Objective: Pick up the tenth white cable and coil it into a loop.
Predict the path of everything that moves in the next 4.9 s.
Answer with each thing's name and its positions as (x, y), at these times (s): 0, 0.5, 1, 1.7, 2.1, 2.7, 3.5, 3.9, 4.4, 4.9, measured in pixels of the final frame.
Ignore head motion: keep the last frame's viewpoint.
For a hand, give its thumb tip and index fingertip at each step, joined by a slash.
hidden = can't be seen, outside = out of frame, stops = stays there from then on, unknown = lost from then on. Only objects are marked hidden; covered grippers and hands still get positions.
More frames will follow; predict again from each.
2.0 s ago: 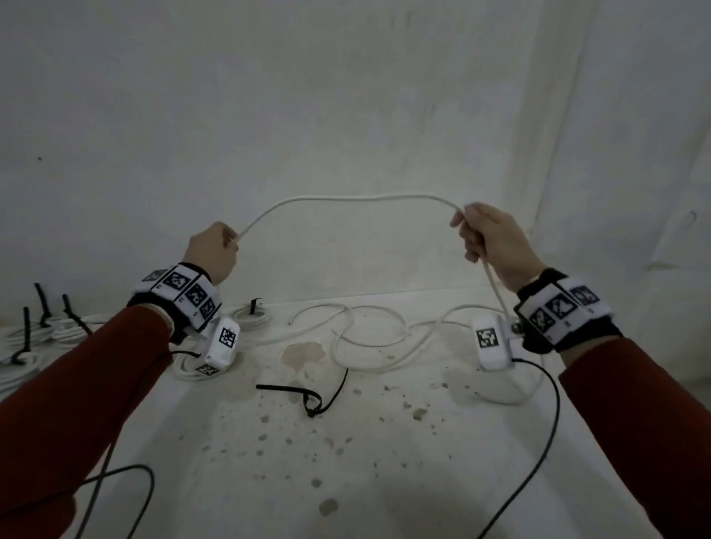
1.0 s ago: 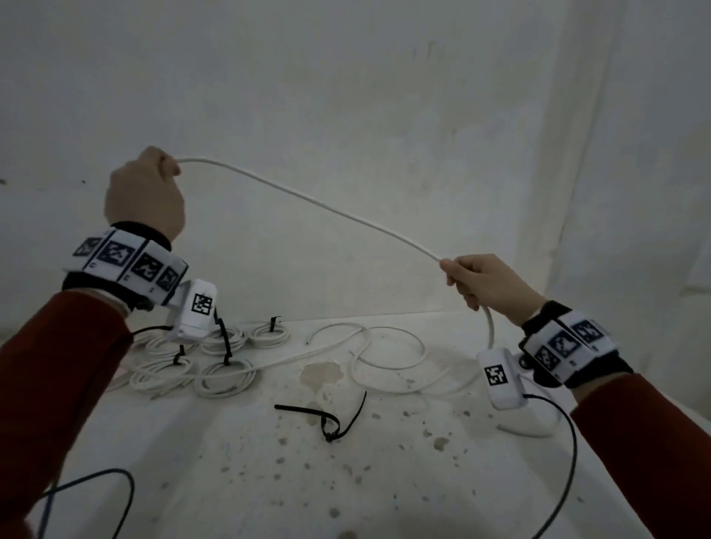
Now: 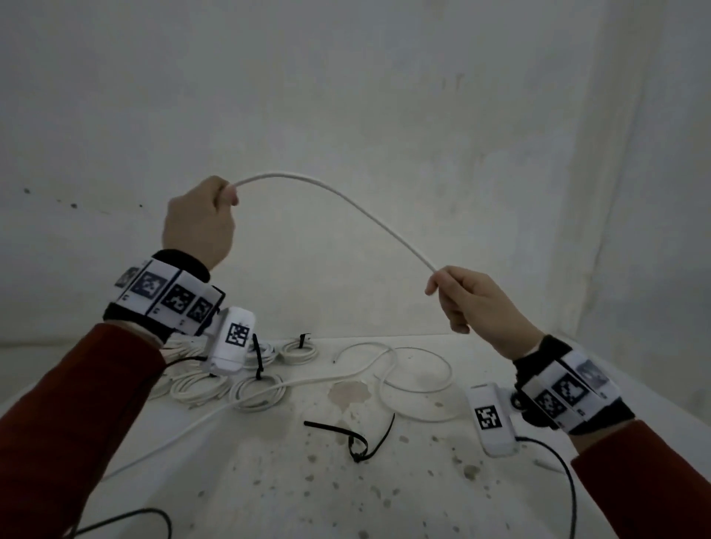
white cable: (328, 189) (369, 221) (393, 276) (355, 317) (347, 300) (415, 232) (353, 292) (363, 263) (361, 264) (369, 267)
left hand: (225, 186)/(230, 202) (276, 258)/(271, 262) (292, 330)/(313, 325) (337, 312)/(348, 292) (326, 291)/(322, 322) (273, 277)/(269, 280) (314, 285)/(315, 285) (354, 259)/(358, 272) (349, 251)/(341, 279) (361, 236)/(349, 281)
right hand: (438, 270)/(430, 294) (456, 258)/(451, 240) (367, 316)/(356, 324) (346, 336)/(395, 364) (375, 285)/(378, 321) (488, 231)/(487, 222) (363, 289)/(362, 326) (402, 241)/(402, 295) (376, 252)/(358, 289) (397, 260)/(395, 297)

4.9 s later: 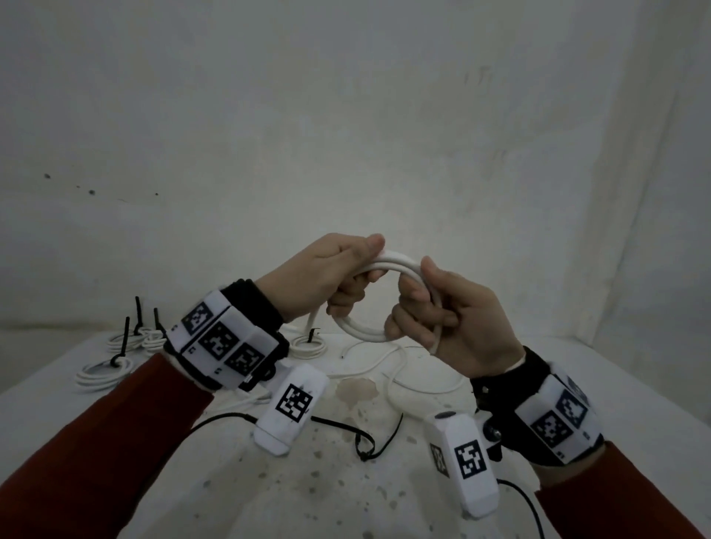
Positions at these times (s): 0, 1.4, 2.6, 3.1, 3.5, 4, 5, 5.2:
white cable: (391, 263) (426, 243) (507, 210) (477, 280) (496, 281) (577, 166) (512, 257) (516, 260)
left hand: (383, 231)/(369, 277) (385, 283)/(373, 282) (420, 316)/(435, 297) (436, 280)/(426, 283) (472, 248)/(481, 255) (426, 260)/(440, 267) (499, 239)/(493, 228) (455, 230)/(451, 231)
right hand: (420, 257)/(417, 296) (413, 271)/(421, 289) (476, 225)/(475, 240) (467, 279)/(490, 317) (537, 247)/(545, 296) (670, 140)/(639, 177) (523, 215)/(525, 285) (580, 206)/(557, 285)

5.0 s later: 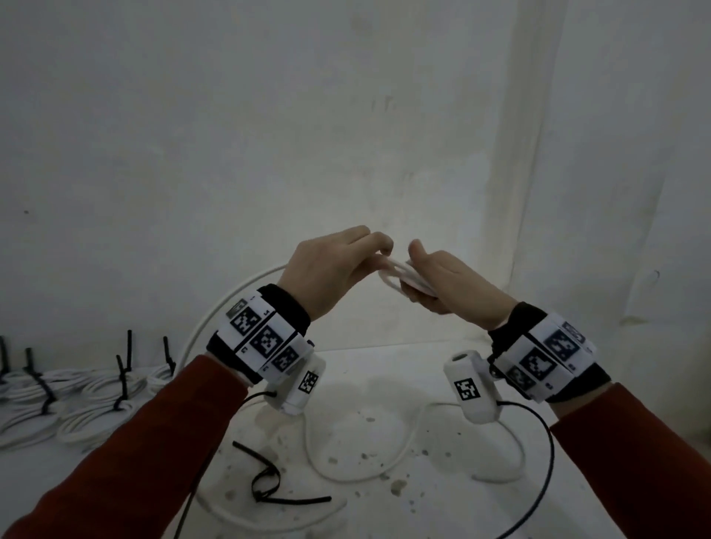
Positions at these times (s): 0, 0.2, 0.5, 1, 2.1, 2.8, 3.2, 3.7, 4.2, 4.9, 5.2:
white cable: (402, 275) (403, 278) (428, 226) (384, 237) (338, 274) (306, 309) (279, 355) (303, 384) (293, 403) (282, 413) (266, 406)
left hand: (390, 258)/(384, 248) (350, 250)/(349, 251) (295, 301)/(313, 274) (259, 337)/(279, 326) (268, 331)/(279, 318) (297, 336)/(271, 344) (272, 324)/(257, 298) (296, 352)/(297, 365) (289, 366)/(290, 353) (279, 362)/(279, 361) (252, 350)/(254, 353)
right hand: (407, 236)/(415, 299) (445, 229)/(436, 299) (491, 210)/(460, 246) (344, 251)/(352, 261) (380, 269)/(349, 275) (294, 286)/(285, 314) (302, 297)/(270, 363) (335, 284)/(316, 328) (306, 304)/(317, 332) (304, 309)/(290, 349) (269, 359)/(275, 342)

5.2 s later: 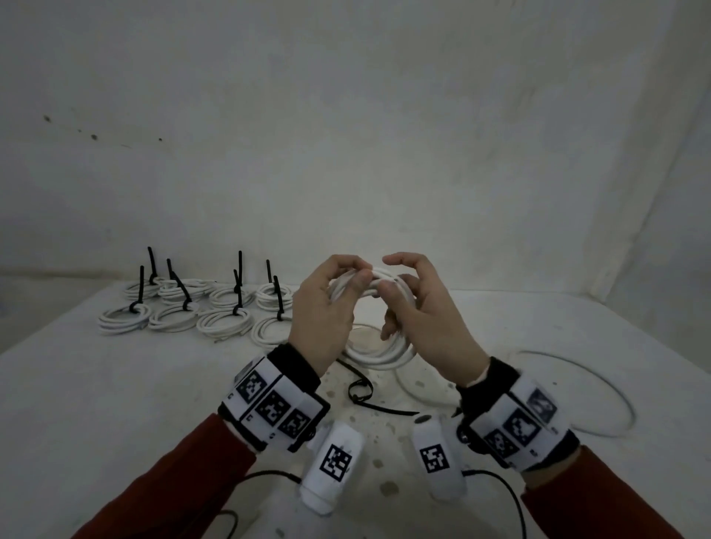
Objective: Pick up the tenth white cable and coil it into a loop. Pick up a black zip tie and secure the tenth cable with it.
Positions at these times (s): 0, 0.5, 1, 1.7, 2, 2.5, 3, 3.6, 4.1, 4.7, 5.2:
white cable: (375, 320) (355, 342) (337, 363) (288, 335) (305, 304) (341, 297) (364, 309) (372, 324) (361, 316) (360, 323) (361, 323)
black zip tie: (359, 374) (359, 374) (359, 374) (352, 362) (346, 295) (341, 285) (352, 253) (374, 253) (362, 245) (366, 255) (371, 259)
left hand: (364, 268)/(366, 270) (359, 300)/(355, 293) (336, 326)/(330, 320) (277, 300)/(274, 302) (295, 268)/(293, 271) (335, 264)/(337, 261) (364, 276)/(364, 271) (386, 290)/(372, 284) (364, 280)/(360, 271) (374, 290)/(367, 282) (376, 294)/(367, 285)
right hand: (381, 277)/(385, 262) (364, 292)/(376, 305) (344, 319)/(346, 329) (356, 363)/(364, 360) (393, 285)/(392, 283) (364, 287)/(367, 289) (374, 270)/(377, 264) (396, 251)/(392, 262) (384, 271)/(382, 258) (376, 261)/(377, 269) (382, 263)/(385, 247)

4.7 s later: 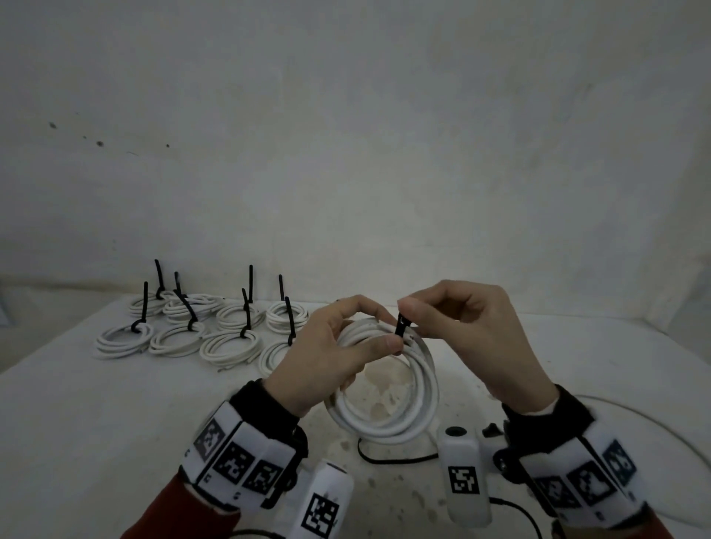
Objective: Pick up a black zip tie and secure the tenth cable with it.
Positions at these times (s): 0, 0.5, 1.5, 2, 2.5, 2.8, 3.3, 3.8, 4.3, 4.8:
white cable: (384, 380) (385, 379) (371, 348) (365, 335) (368, 318) (351, 316) (353, 320) (343, 336) (373, 312) (389, 311)
black zip tie: (402, 325) (407, 325) (393, 308) (386, 302) (385, 311) (382, 330) (382, 318) (356, 300) (378, 281) (392, 289)
left hand: (402, 339)/(393, 326) (404, 341)/(393, 329) (387, 324)/(381, 317) (367, 305)/(371, 304) (371, 311)/(376, 313) (374, 317)/(368, 278) (376, 321)/(378, 293) (342, 293)/(330, 291) (358, 306)/(354, 306) (382, 313)/(369, 323)
right hand: (406, 303)/(405, 309) (413, 304)/(415, 280) (400, 314)/(393, 324) (399, 324)/(382, 323) (389, 310)/(375, 331) (382, 319)/(365, 334) (385, 316)/(375, 333) (392, 309)/(388, 322) (393, 311)/(397, 312) (406, 308)/(404, 307)

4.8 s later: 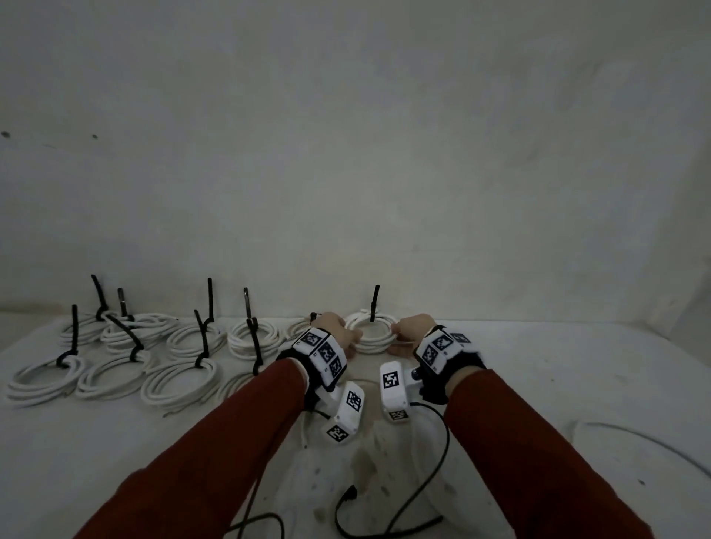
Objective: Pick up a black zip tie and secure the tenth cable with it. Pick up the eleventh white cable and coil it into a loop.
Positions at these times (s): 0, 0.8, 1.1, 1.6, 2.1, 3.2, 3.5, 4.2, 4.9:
white cable: (372, 331) (372, 355) stops
black zip tie: (374, 303) (376, 325) stops
white cable: (422, 472) (457, 494) (458, 364) (414, 217) (386, 217) (402, 189) (438, 320) (390, 338) (552, 170)
left hand: (364, 331)/(350, 341) (418, 424)/(433, 417) (462, 404)/(454, 399) (262, 194)/(278, 218) (307, 308)/(282, 254) (214, 236)/(222, 243) (278, 381)/(286, 375) (300, 332)/(294, 314) (261, 303)/(282, 268)
right hand: (391, 323)/(389, 321) outside/(495, 518) (495, 384)/(485, 396) (544, 328)/(528, 342) (492, 262)/(475, 297) outside (542, 204)/(538, 175) (469, 428)/(398, 470) outside

